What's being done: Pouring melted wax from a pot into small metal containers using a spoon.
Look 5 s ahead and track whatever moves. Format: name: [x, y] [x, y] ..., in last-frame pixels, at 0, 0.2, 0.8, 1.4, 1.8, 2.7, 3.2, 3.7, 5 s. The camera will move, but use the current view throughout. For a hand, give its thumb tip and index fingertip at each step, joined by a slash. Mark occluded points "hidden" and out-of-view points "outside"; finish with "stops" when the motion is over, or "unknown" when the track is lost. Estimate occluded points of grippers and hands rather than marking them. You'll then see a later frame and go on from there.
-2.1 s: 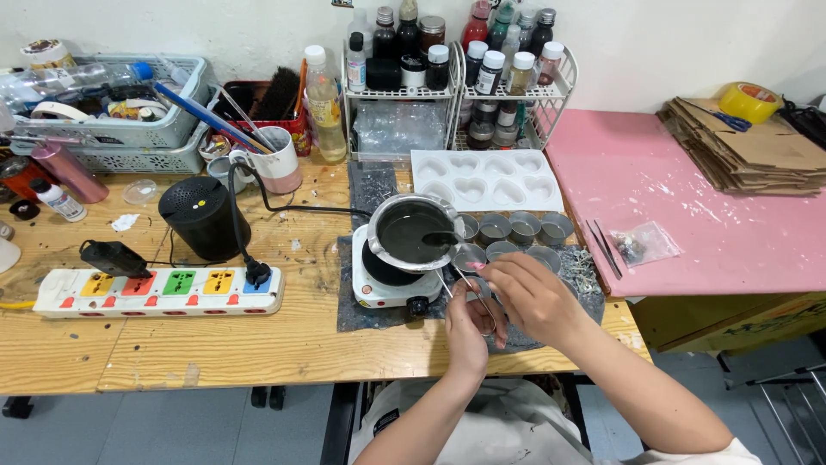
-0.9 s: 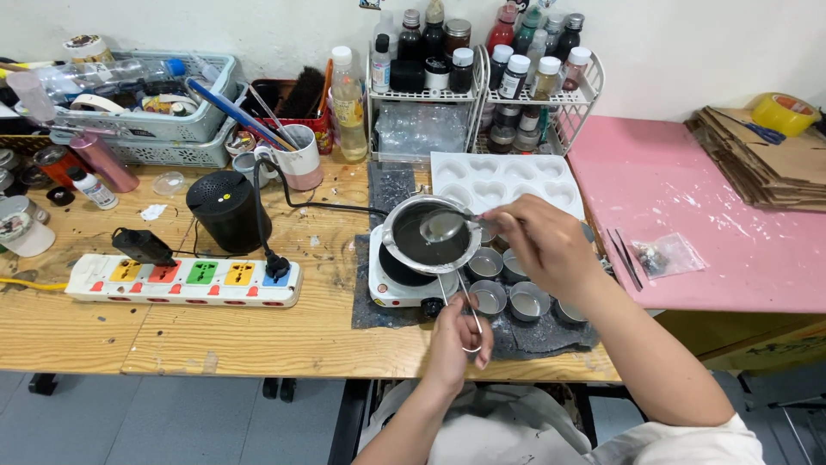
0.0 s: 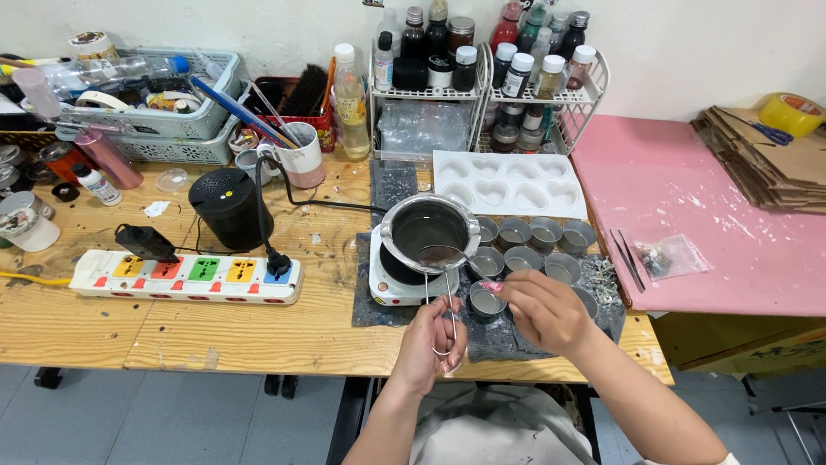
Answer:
metal spoon: [460, 262] [466, 254] [456, 210] [410, 235] [413, 221] [455, 234] [448, 217] [457, 244] [451, 234]
left hand: [435, 299]/[457, 310] [434, 300]/[456, 312] [377, 301]/[391, 289] [347, 282]/[364, 264] [355, 286]/[370, 268] [380, 319]/[388, 295] [409, 324]/[429, 314] [448, 314]/[463, 313] [415, 302]/[443, 320]
right hand: [509, 295]/[505, 285] [516, 292]/[513, 284] [471, 216]/[477, 212] [427, 227]/[422, 222] [450, 236]/[433, 230] [474, 214]/[459, 222] [484, 218]/[473, 212] [482, 226]/[466, 230] [483, 239]/[460, 228]

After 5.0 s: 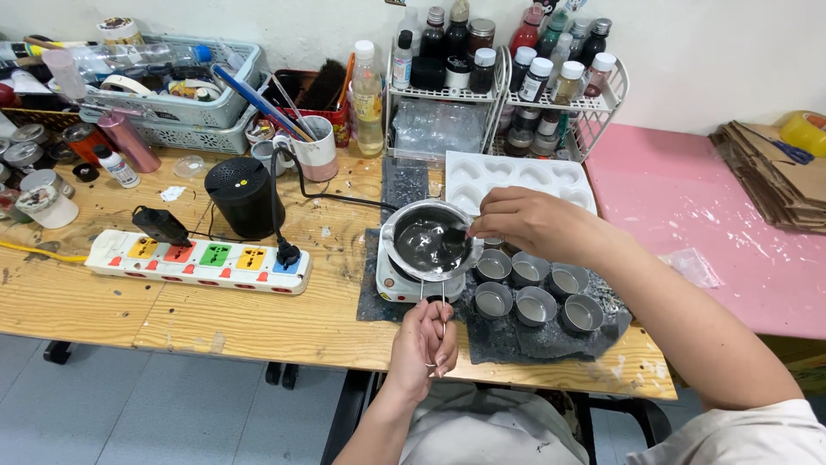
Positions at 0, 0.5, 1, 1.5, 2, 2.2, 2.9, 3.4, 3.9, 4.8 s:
metal spoon: [460, 235] [462, 245] [493, 218] [484, 229] [499, 237] [492, 245] [494, 252] [509, 248] [486, 259] [470, 224]
left hand: [420, 300]/[446, 320] [422, 300]/[448, 321] [423, 299]/[447, 319] [428, 298]/[453, 317] [432, 299]/[458, 316] [434, 299]/[461, 316] [454, 295]/[482, 309] [459, 293]/[490, 306] [469, 290]/[498, 296] [461, 293]/[493, 305]
right hand: [492, 242]/[470, 230] [493, 250]/[471, 237] [539, 232]/[530, 222] [540, 250]/[533, 245] [543, 264]/[539, 259] [533, 282]/[529, 273] [532, 298]/[527, 286] [543, 284]/[539, 275] [506, 314]/[507, 296] [493, 249]/[484, 231]

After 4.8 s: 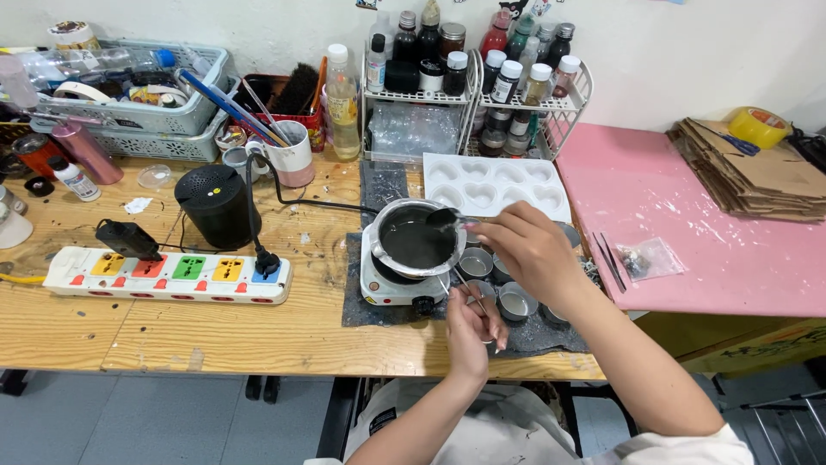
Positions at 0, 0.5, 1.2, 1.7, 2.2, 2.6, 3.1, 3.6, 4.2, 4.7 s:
metal melting pot with wire handle: [417, 238] [420, 240] [415, 234] [428, 225] [542, 187] [558, 164] [538, 165] [526, 168] [502, 170] [512, 174]
metal spoon: [457, 220] [457, 235] [438, 236] [460, 222] [585, 167] [605, 153] [565, 177] [562, 175] [589, 184] [586, 156]
left hand: [449, 290]/[480, 299] [438, 299]/[469, 312] [407, 293]/[436, 308] [410, 286]/[435, 302] [524, 242]/[541, 266] [547, 214]/[561, 237] [533, 213]/[546, 233] [528, 216]/[543, 234] [511, 216]/[527, 231] [518, 220]/[534, 237]
right hand: [480, 242]/[472, 226] [486, 214]/[470, 219] [470, 223]/[456, 220] [494, 229]/[484, 218] [627, 173]/[617, 167] [638, 147]/[629, 147] [600, 158]/[586, 164] [611, 154]/[596, 160] [627, 167]/[615, 170] [619, 152]/[610, 156]

